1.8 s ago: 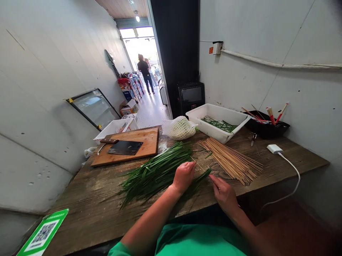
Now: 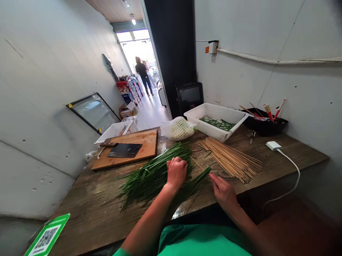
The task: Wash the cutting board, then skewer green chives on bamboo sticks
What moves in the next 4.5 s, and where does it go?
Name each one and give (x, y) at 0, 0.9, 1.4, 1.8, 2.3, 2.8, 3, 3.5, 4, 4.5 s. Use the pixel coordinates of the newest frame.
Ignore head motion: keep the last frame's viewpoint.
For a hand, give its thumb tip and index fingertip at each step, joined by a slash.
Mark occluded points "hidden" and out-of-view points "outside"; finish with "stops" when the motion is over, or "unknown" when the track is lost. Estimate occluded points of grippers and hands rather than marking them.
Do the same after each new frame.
bamboo skewer with green chives: (206, 171) (207, 172) (207, 167) (207, 172) (204, 172) (205, 173) (205, 172) (191, 160) (190, 158) (201, 151)
left hand: (186, 164)/(187, 167) (184, 159)/(184, 157) (174, 155)/(174, 151) (184, 159)/(185, 159) (185, 161)/(188, 160) (186, 161)/(188, 160) (186, 161)/(188, 160) (172, 154)/(173, 152) (181, 158)/(183, 157) (177, 157)/(178, 157)
right hand: (213, 180)/(207, 174) (214, 181)/(208, 175) (213, 176)/(207, 170) (214, 180)/(208, 174) (211, 180)/(206, 175) (212, 180)/(206, 175) (212, 180)/(206, 175) (198, 164)/(192, 161) (197, 164)/(191, 160) (204, 156)/(202, 155)

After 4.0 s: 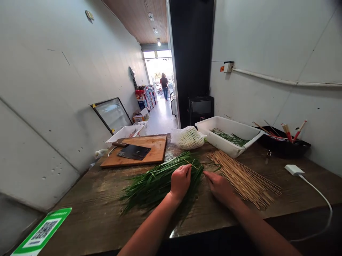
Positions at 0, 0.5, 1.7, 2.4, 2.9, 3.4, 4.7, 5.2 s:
bamboo skewer with green chives: (199, 169) (212, 164) (201, 166) stops
left hand: (190, 168)/(193, 167) (186, 165)/(187, 166) (181, 158)/(183, 156) (182, 158)/(184, 157) (183, 159)/(185, 157) (197, 168)/(200, 167) (185, 163)/(184, 165) (182, 158)/(183, 159)
right hand: (207, 176)/(200, 172) (215, 169)/(212, 168) (205, 169)/(203, 171) stops

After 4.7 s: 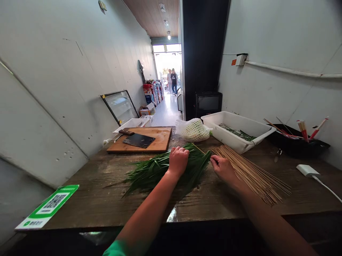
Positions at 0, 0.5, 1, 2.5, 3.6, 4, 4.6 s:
left hand: (189, 153)/(187, 156) (186, 148)/(187, 149) (184, 146)/(186, 153) (185, 148)/(186, 150) (185, 151)/(188, 150) (184, 148)/(185, 148) (184, 148)/(186, 148)

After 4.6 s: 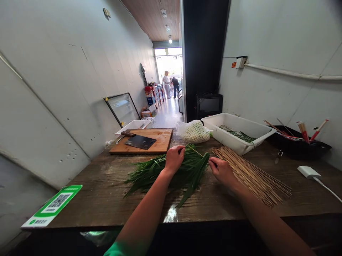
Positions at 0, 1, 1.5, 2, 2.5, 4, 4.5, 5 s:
bamboo skewer with green chives: (205, 157) (205, 158) (205, 158) (205, 158) (204, 158) (205, 158) (213, 154) (206, 157)
left hand: (184, 149)/(186, 149) (185, 149)/(188, 147) (185, 149)/(188, 148) (186, 150)/(190, 148) (201, 161)/(205, 160) (200, 173)/(200, 176) (196, 157)/(199, 155) (188, 149)/(189, 148)

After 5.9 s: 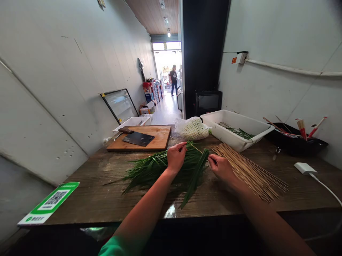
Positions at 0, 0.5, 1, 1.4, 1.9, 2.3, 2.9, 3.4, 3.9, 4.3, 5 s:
left hand: (185, 146)/(188, 143) (192, 151)/(196, 148) (191, 154)/(190, 154) (189, 159)/(188, 159) (186, 152)/(187, 152) (185, 148)/(186, 148) (184, 147)/(187, 146) (188, 150)/(191, 148) (191, 157)/(194, 159) (200, 169)/(197, 171) (194, 147)/(194, 149)
right hand: (208, 158)/(206, 162) (208, 158)/(206, 161) (210, 156)/(208, 159) (210, 156)/(208, 160) (208, 158)/(206, 162) (207, 160)/(205, 162) (207, 160)/(205, 162) (207, 160)/(205, 164) (211, 155)/(209, 159) (211, 157)/(209, 160) (212, 155)/(209, 155)

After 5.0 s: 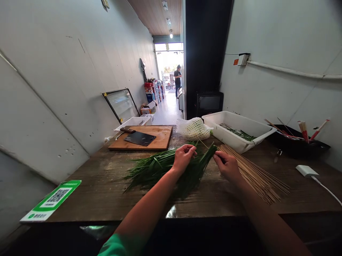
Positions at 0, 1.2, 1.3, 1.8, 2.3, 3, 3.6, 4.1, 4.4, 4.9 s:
left hand: (196, 147)/(196, 150) (189, 145)/(189, 144) (188, 145)/(189, 144) (189, 144)/(189, 144) (189, 144)/(189, 144) (188, 144)/(189, 143) (189, 144)/(190, 144) (193, 147)/(194, 146) (203, 154)/(206, 153) (189, 156)/(190, 153)
right hand: (214, 156)/(211, 156) (210, 159)/(208, 164) (210, 159)/(209, 164) (210, 159)/(209, 164) (209, 159)/(209, 165) (209, 159)/(209, 165) (210, 160)/(209, 165) (209, 159)/(209, 165) (211, 158)/(209, 162) (213, 157)/(210, 160)

